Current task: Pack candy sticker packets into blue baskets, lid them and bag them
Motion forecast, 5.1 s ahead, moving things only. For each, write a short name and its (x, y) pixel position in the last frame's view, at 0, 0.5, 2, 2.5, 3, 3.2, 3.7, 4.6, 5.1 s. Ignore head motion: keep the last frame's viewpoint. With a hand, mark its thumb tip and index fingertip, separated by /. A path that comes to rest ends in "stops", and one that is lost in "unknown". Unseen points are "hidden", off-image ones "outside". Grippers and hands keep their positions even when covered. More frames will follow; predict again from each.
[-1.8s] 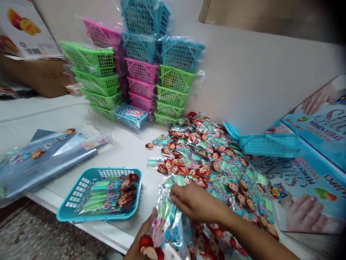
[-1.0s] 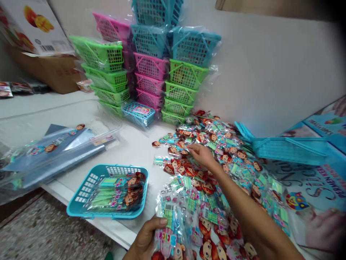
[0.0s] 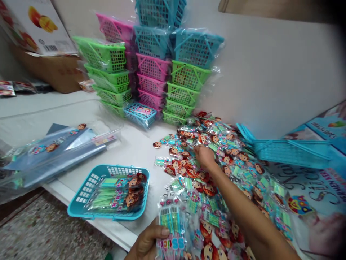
bunch of candy sticker packets: (174, 231) (186, 254) outside outside outside outside outside (116, 192) (108, 193)
left hand: (170, 235)/(179, 209) (177, 249)/(186, 218) unknown
right hand: (195, 149)/(194, 151) (205, 246)/(191, 244) outside outside/(184, 227) (182, 231)/(167, 217) (186, 225)/(178, 203) (183, 240)/(183, 204) (155, 201)/(153, 186) (118, 197)/(129, 167)

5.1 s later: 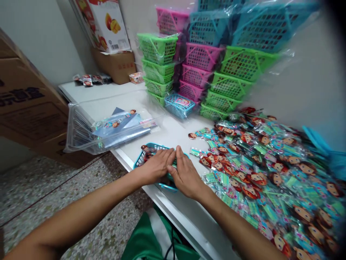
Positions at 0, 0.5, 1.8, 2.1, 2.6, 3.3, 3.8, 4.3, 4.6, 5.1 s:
bunch of candy sticker packets: (159, 163) (163, 163) (160, 167) (160, 168) (163, 167) (166, 168) (167, 166) (162, 163) stops
bunch of candy sticker packets: hidden hidden hidden hidden hidden hidden hidden hidden (218, 178) (211, 195)
left hand: (173, 176)/(180, 154) (164, 178)/(169, 154) (155, 166)/(162, 152) (157, 166)/(163, 154) (161, 170)/(167, 157) (167, 169)/(171, 158) (172, 174)/(174, 155) (217, 204)/(225, 192) (223, 172)/(221, 169) (219, 193)/(218, 191)
right hand: (169, 168)/(176, 147) (171, 167)/(171, 157) (162, 168)/(164, 154) (161, 175)/(165, 156) (167, 173)/(168, 156) (177, 168)/(176, 156) (218, 146)/(216, 145) (219, 137)/(217, 136) (223, 162)/(217, 168) (191, 136)/(189, 134)

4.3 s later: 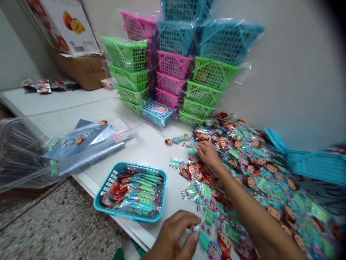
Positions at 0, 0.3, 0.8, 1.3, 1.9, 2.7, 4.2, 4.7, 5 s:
bunch of candy sticker packets: hidden (197, 199) (192, 218) (196, 226) (195, 235) (199, 234) (192, 229) (200, 238) (196, 246)
left hand: (196, 237)/(203, 220) (201, 193)/(200, 186) (199, 215)/(199, 212) (196, 212)/(198, 205) (197, 209)/(199, 214) (197, 206)/(196, 194) (189, 205)/(191, 196) (195, 212)/(197, 199) (195, 218)/(195, 202)
right hand: (197, 147)/(196, 145) (200, 179)/(196, 185) (171, 147)/(169, 145) (219, 203)/(210, 189) (203, 171)/(201, 168) (202, 203)/(197, 197) (191, 144)/(191, 143) (209, 189)/(213, 199) (222, 170)/(224, 174)

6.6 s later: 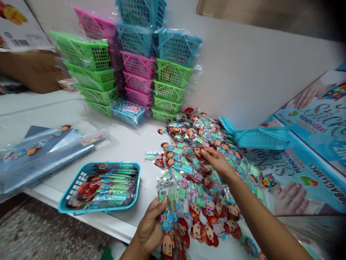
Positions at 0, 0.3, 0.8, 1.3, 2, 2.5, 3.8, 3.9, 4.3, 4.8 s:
bunch of candy sticker packets: (170, 222) (173, 222) (167, 216) (166, 204) (173, 225) (168, 229) (176, 231) (177, 233) stops
left hand: (169, 201)/(174, 193) (173, 201)/(176, 192) (167, 196)/(168, 192) (167, 193)/(166, 189) (174, 207)/(176, 198) (169, 211)/(173, 201) (178, 217)/(180, 204) (180, 216)/(181, 205) (184, 219)/(187, 211) (178, 213)/(181, 212)
right hand: (201, 150)/(198, 155) (200, 184)/(190, 179) (178, 207)/(175, 204) (193, 136)/(197, 128) (195, 176)/(190, 161) (194, 147)/(192, 145) (209, 155)/(204, 154) (207, 157)/(203, 152) (211, 152)/(208, 150) (196, 217)/(186, 213)

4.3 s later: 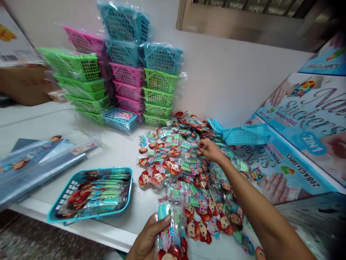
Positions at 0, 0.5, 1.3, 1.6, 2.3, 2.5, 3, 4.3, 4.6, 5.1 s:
blue plastic basket: (92, 195) (92, 195) (92, 195) (92, 195) (92, 195) (92, 195) (99, 196) (112, 209) (114, 205) (114, 205)
bunch of candy sticker packets: (170, 233) (169, 233) (170, 237) (164, 240) outside outside (140, 190) (106, 203) stops
left hand: (173, 216)/(177, 209) (169, 212)/(172, 211) (163, 210)/(167, 201) (159, 215)/(163, 204) (151, 246)/(153, 224) (144, 246)/(145, 228) (63, 195)/(56, 186) (100, 211)/(99, 184) (102, 217)/(106, 187) (101, 217)/(106, 192)
right hand: (200, 151)/(197, 149) (185, 213)/(175, 210) (177, 205)/(178, 212) (168, 214)/(168, 216) unknown

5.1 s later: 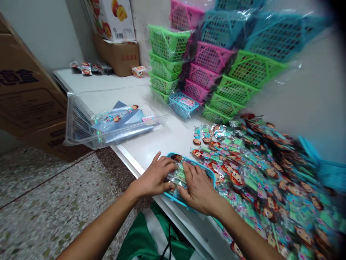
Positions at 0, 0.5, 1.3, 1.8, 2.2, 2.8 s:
bunch of candy sticker packets: (180, 178) (187, 181) (191, 184) stops
left hand: (177, 187)/(181, 168) (184, 186)/(192, 171) (191, 189)/(195, 173) (191, 186)/(193, 173) (191, 186)/(192, 174) (190, 186)/(193, 169)
right hand: (180, 185)/(183, 163) (188, 201)/(191, 163) (202, 185)/(194, 171) (194, 176)/(188, 166) (194, 176)/(189, 165) (190, 190)/(189, 169)

